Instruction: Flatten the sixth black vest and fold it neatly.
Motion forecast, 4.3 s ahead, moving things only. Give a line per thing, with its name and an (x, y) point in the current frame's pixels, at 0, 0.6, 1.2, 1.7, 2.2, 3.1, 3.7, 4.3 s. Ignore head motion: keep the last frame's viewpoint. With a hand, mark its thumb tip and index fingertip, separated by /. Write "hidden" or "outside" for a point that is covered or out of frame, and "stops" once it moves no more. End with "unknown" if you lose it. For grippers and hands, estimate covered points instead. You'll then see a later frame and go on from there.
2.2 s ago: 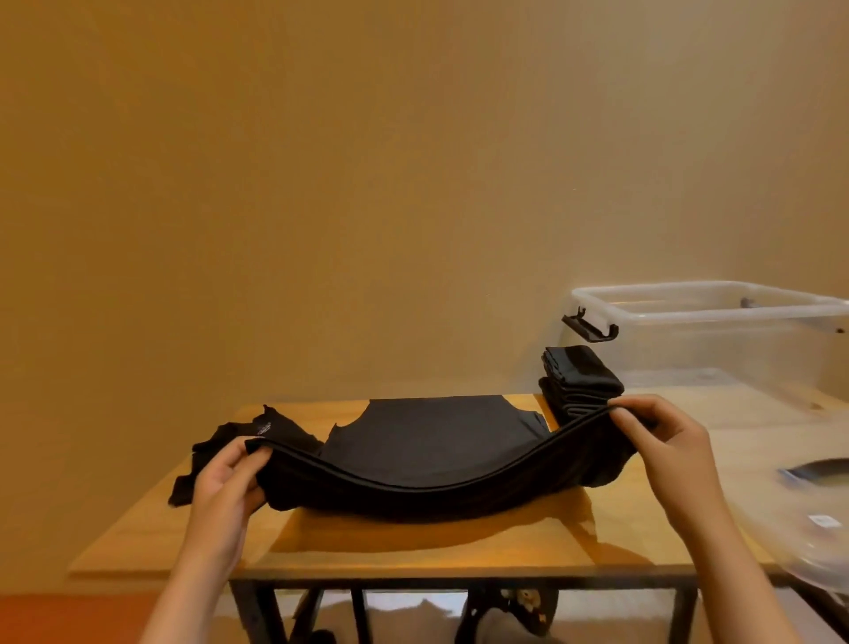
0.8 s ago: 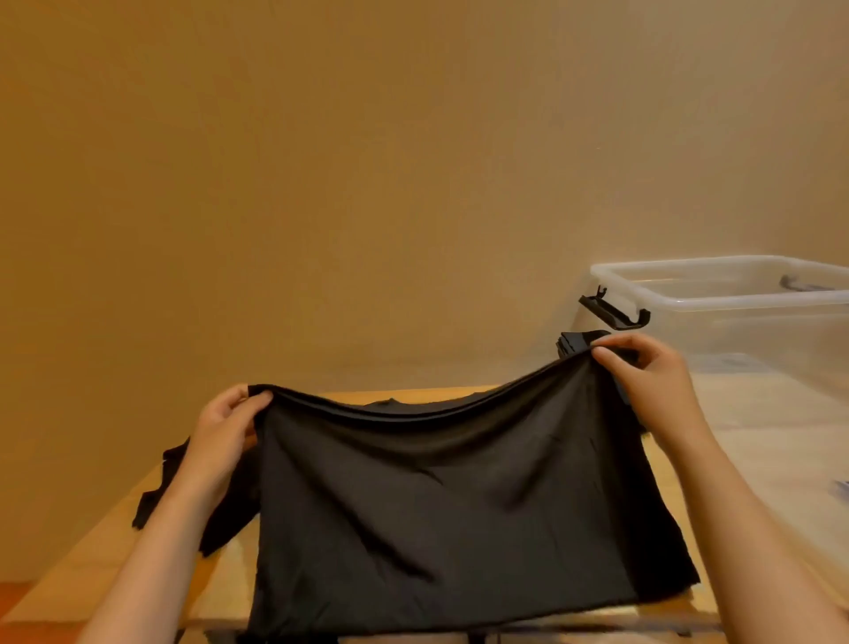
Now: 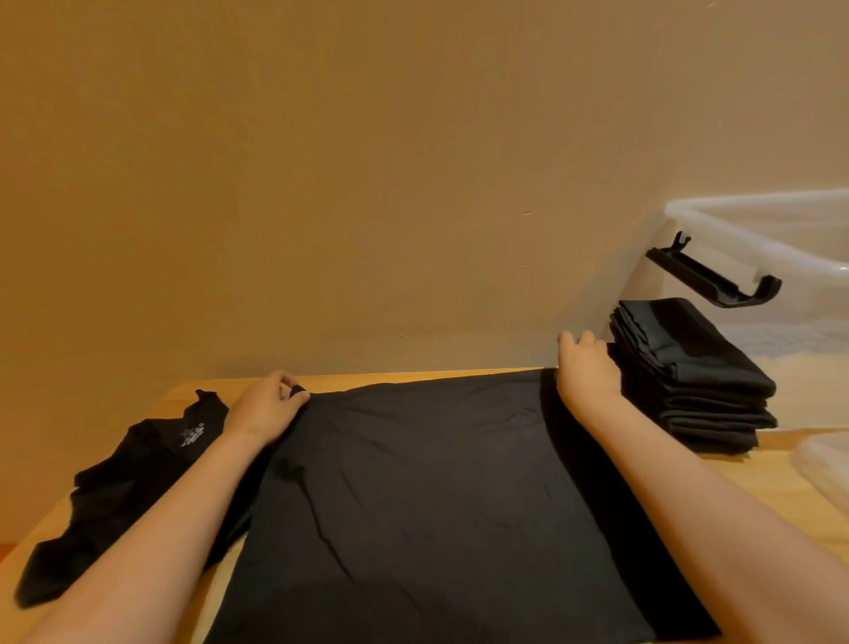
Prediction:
black sleeveless vest: (431, 507) (460, 532) (500, 641) (507, 643) outside outside (447, 488) (465, 486)
left hand: (308, 390)/(295, 390) outside/(351, 545) outside outside outside outside (320, 356)/(318, 363) (395, 509)/(384, 436)
right hand: (572, 367)/(567, 349) (534, 561)/(545, 479) outside/(671, 588) outside outside outside (571, 347)/(563, 350) (465, 470)/(463, 422)

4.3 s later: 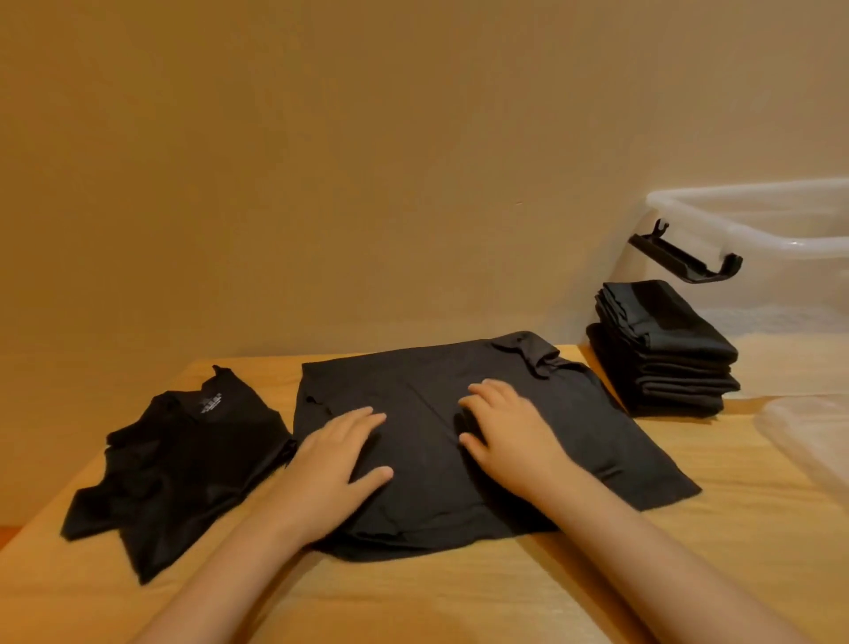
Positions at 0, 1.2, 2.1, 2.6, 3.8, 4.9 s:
black sleeveless vest: (458, 442) (459, 522) (499, 557) (494, 574) (576, 359) (464, 502)
left hand: (394, 459)/(385, 398) outside/(305, 584) (271, 531)/(341, 507) (292, 558)/(292, 548) unknown
right hand: (457, 429)/(457, 388) outside/(379, 629) outside outside unknown

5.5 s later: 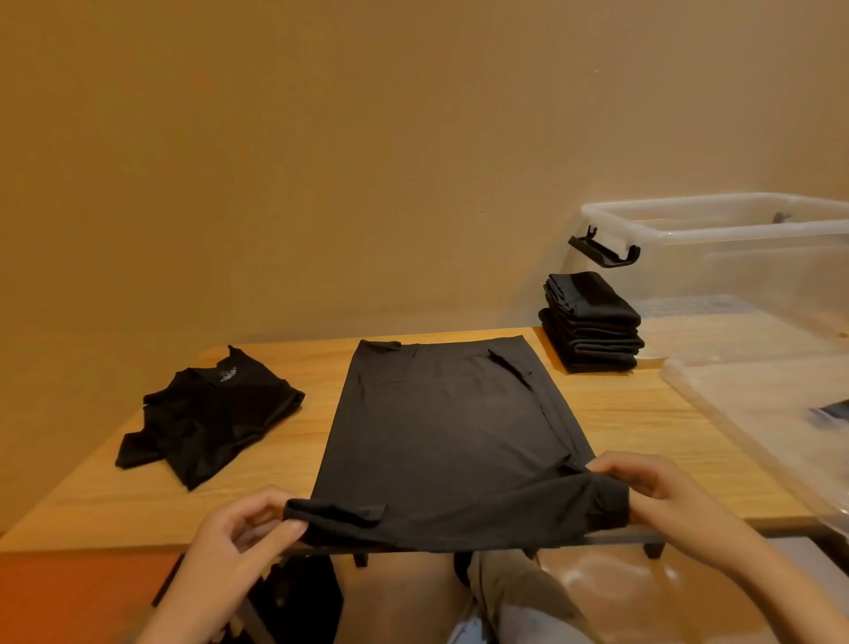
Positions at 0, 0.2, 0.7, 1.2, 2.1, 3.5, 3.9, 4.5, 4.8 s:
black sleeveless vest: (448, 449) (450, 438) (451, 403) (451, 403) (469, 408) (471, 412) (470, 414) (469, 405) (449, 402)
left hand: (305, 528)/(315, 532) (301, 510)/(313, 493) (347, 389)/(342, 390) (372, 364)/(370, 348) (511, 326)/(516, 337) (527, 366)/(532, 362) (518, 369)/(522, 368) (477, 344)/(490, 342) (370, 375)/(377, 364)
right hand: (590, 492)/(574, 499) (587, 470)/(581, 481) (532, 379)/(541, 387) (525, 385)/(528, 374) (529, 373)/(525, 362) (534, 395)/(528, 377) (534, 396)/(531, 381) (524, 403)/(525, 384) (515, 405)/(516, 383)

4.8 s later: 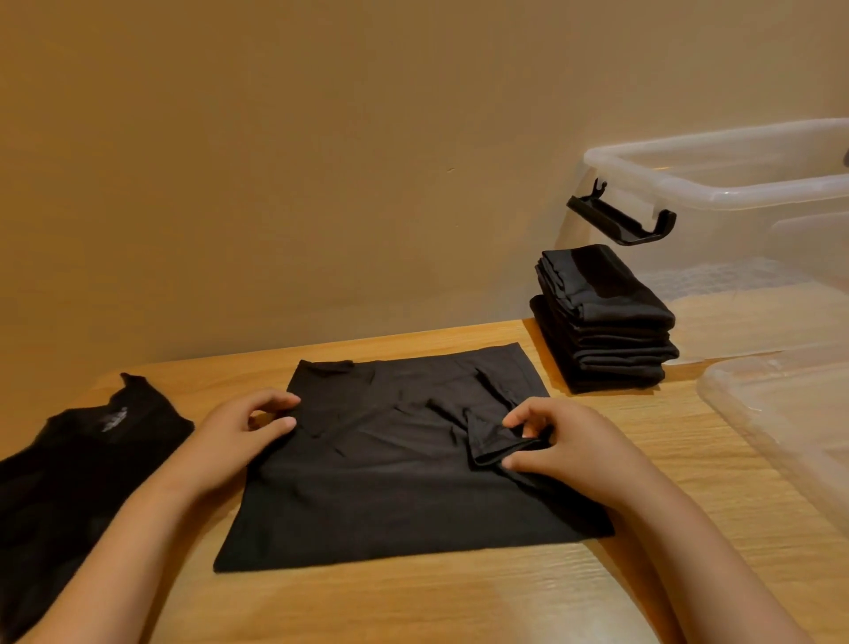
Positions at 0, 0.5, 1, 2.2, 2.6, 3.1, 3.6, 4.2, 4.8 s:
black sleeveless vest: (405, 458) (405, 460) (408, 461) (404, 459) (408, 429) (412, 436) (405, 429) (404, 426) (409, 435)
left hand: (298, 417)/(308, 398) (296, 425)/(287, 430) (287, 407)/(277, 418) (294, 403)/(298, 412) (296, 353)/(291, 361) (325, 358)/(322, 360) (316, 362)/(307, 341) (282, 360)/(271, 326) (313, 563)/(305, 457)
right hand: (498, 458)/(499, 422) (506, 434)/(500, 431) (520, 396)/(504, 410) (491, 421)/(494, 375) (492, 360)/(492, 321) (496, 372)/(496, 338) (500, 358)/(494, 330) (495, 359)/(505, 309) (471, 530)/(501, 421)

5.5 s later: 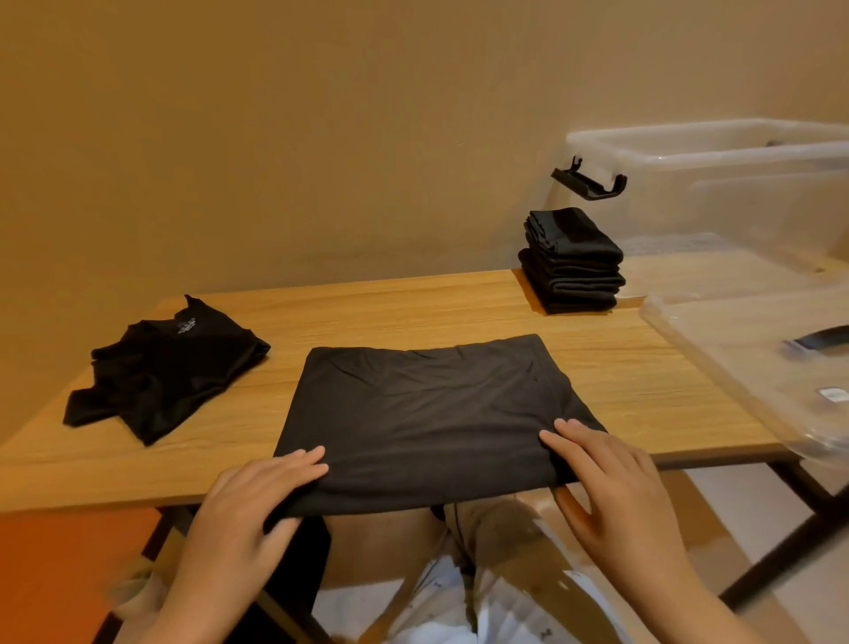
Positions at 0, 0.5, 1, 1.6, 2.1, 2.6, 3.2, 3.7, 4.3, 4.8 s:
black sleeveless vest: (431, 425) (432, 403) (449, 317) (430, 338) (433, 382) (451, 384) (426, 389) (434, 401) (409, 387) (407, 391)
left hand: (304, 539)/(337, 471) (277, 440)/(294, 438) (215, 175)/(241, 180) (242, 200)/(264, 202) (383, 345)/(365, 305) (387, 371)/(388, 333) (448, 522)/(494, 438) (378, 474)/(433, 451) (329, 386)/(358, 385) (339, 375)/(345, 370)
right hand: (552, 488)/(543, 433) (582, 423)/(570, 422) (662, 138)/(631, 165) (584, 169)/(574, 179) (478, 338)/(483, 304) (479, 424)/(474, 367) (506, 380)/(495, 346) (537, 510)/(502, 423) (492, 341)/(470, 335) (458, 338)/(459, 315)

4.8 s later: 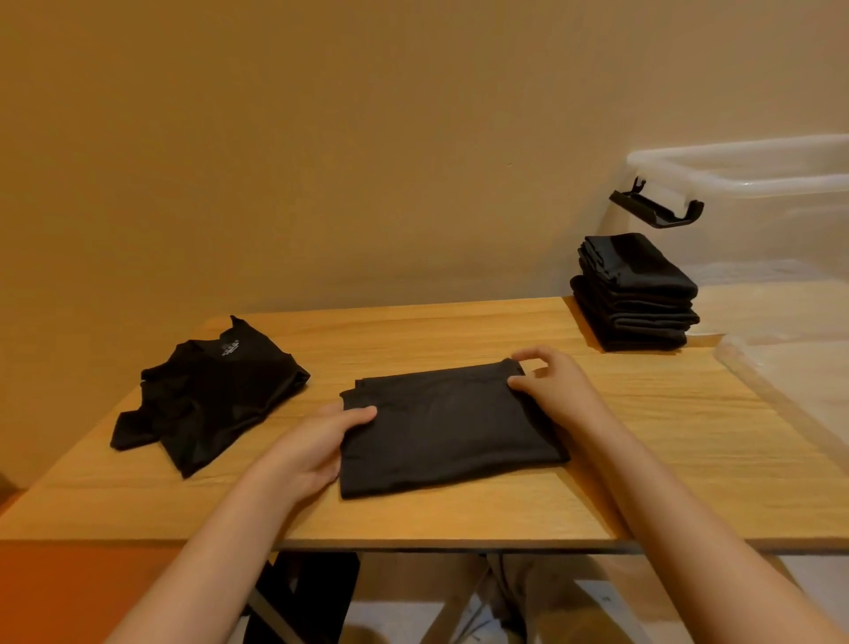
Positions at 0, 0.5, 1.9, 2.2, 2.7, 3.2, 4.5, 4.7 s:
black sleeveless vest: (447, 428) (448, 418) (461, 424) (455, 428) (467, 487) (469, 490) (459, 434) (459, 435)
left hand: (379, 416)/(385, 409) (369, 394)/(365, 375) (412, 385)/(424, 360) (402, 395)/(420, 376) (414, 563)/(438, 480) (375, 565)/(423, 510) (410, 399)/(387, 362) (405, 389)/(381, 362)
right hand: (506, 377)/(508, 352) (519, 369)/(510, 351) (398, 485)/(405, 418) (390, 550)/(394, 465) (544, 557)/(513, 515) (560, 533)/(524, 509) (521, 386)/(530, 342) (523, 388)/(528, 347)

